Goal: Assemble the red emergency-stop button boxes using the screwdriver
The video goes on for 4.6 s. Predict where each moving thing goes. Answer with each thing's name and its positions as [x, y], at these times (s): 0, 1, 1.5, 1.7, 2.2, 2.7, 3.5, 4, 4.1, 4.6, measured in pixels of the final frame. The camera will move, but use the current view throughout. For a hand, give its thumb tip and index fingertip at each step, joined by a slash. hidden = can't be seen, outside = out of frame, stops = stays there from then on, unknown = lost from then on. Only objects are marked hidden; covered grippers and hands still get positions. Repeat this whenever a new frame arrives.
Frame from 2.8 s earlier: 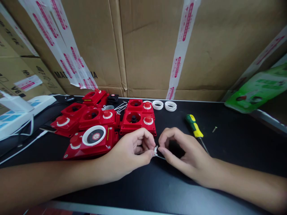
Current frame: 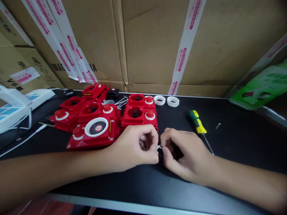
thin metal pin: hidden [168, 157] [166, 156] [165, 156] [161, 154] hidden hidden hidden hidden hidden
left hand: [156, 154]/[154, 148] [157, 146]/[159, 142] [150, 146]/[154, 148] [148, 146]/[152, 148] [155, 153]/[154, 147] [159, 150]/[155, 146] [157, 148]/[156, 147] [159, 150]/[157, 147] [160, 149]/[158, 147] [155, 150]/[155, 149]
right hand: [164, 148]/[165, 150] [163, 144]/[163, 149] [160, 143]/[161, 148] [159, 144]/[160, 149] [165, 144]/[165, 146] [162, 146]/[161, 147] [157, 148]/[156, 147] [157, 149]/[160, 151] [160, 148]/[162, 151] [158, 148]/[159, 154]

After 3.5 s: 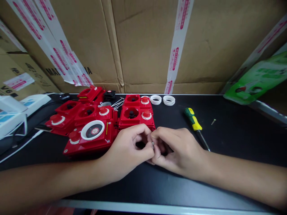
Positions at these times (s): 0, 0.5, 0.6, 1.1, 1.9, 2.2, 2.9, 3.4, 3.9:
left hand: [154, 148]/[152, 147] [155, 149]/[153, 146] [156, 148]/[155, 146] [151, 149]/[151, 148] [150, 148]/[147, 146] [150, 146]/[146, 145] [151, 148]/[149, 146] [149, 148]/[147, 146] [148, 146]/[143, 143]
right hand: [153, 147]/[152, 147] [154, 148]/[156, 150] [156, 148]/[158, 150] [155, 148]/[155, 153] [155, 146]/[153, 147] [154, 144]/[153, 144] [155, 144]/[153, 147] [157, 145]/[155, 148] [164, 143]/[163, 145]

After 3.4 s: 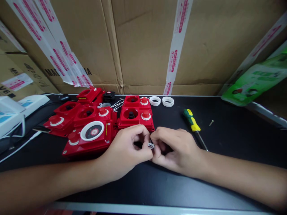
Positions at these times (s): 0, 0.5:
right hand: [156, 145]/[155, 149] [163, 144]/[163, 146]

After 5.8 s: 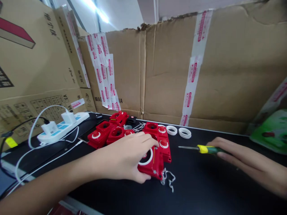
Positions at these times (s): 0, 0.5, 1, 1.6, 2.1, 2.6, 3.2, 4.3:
green and yellow screwdriver: hidden [209, 164] [208, 167] [209, 172] [209, 173] [210, 175] [210, 174] [208, 173]
small silver screw: hidden [173, 163] [171, 165] [170, 171] [169, 170] [169, 173] [169, 171] [168, 171]
left hand: [149, 177]/[159, 151] [150, 174]/[158, 143] [144, 171]/[154, 143] [147, 176]/[156, 145] [146, 173]/[156, 145] [145, 172]/[155, 143] [145, 173]/[155, 144] [152, 176]/[156, 146]

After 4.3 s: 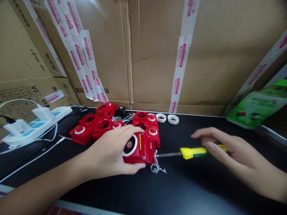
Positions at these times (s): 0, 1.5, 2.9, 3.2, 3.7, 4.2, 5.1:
green and yellow screwdriver: [192, 153] [193, 148] [192, 152] [193, 148] [193, 143] stops
small silver screw: [157, 156] [159, 153] [158, 150] [158, 151] [159, 150] [161, 152] [161, 152]
right hand: [200, 143]/[194, 135] [206, 140]/[195, 131] [193, 144]/[188, 133] [198, 144]/[193, 134] [201, 141]/[196, 133] [212, 131]/[195, 130] [209, 136]/[196, 131]

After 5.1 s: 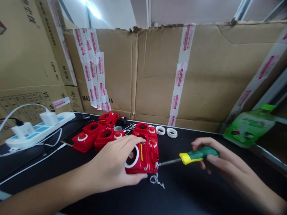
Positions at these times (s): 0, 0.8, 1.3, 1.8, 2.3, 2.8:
red button box with white ring and round dial: [137, 157] [133, 161] [122, 170] [113, 176] [124, 176] [124, 176]
green and yellow screwdriver: [190, 158] [191, 155] [189, 152] [181, 158] [179, 166] [179, 166]
white string: [155, 179] [154, 180] [151, 180] [149, 183] stops
small silver screw: [159, 165] [161, 162] [162, 158] [151, 159] [144, 167] [144, 166]
left hand: [141, 173]/[145, 141] [139, 176]/[144, 148] [131, 185]/[137, 159] [135, 160]/[134, 156] [139, 170]/[140, 168] [139, 173]/[139, 170]
right hand: [203, 151]/[193, 146] [199, 146]/[194, 142] [195, 141]/[191, 142] [191, 157]/[186, 152] [192, 168]/[185, 162] [190, 169]/[182, 160]

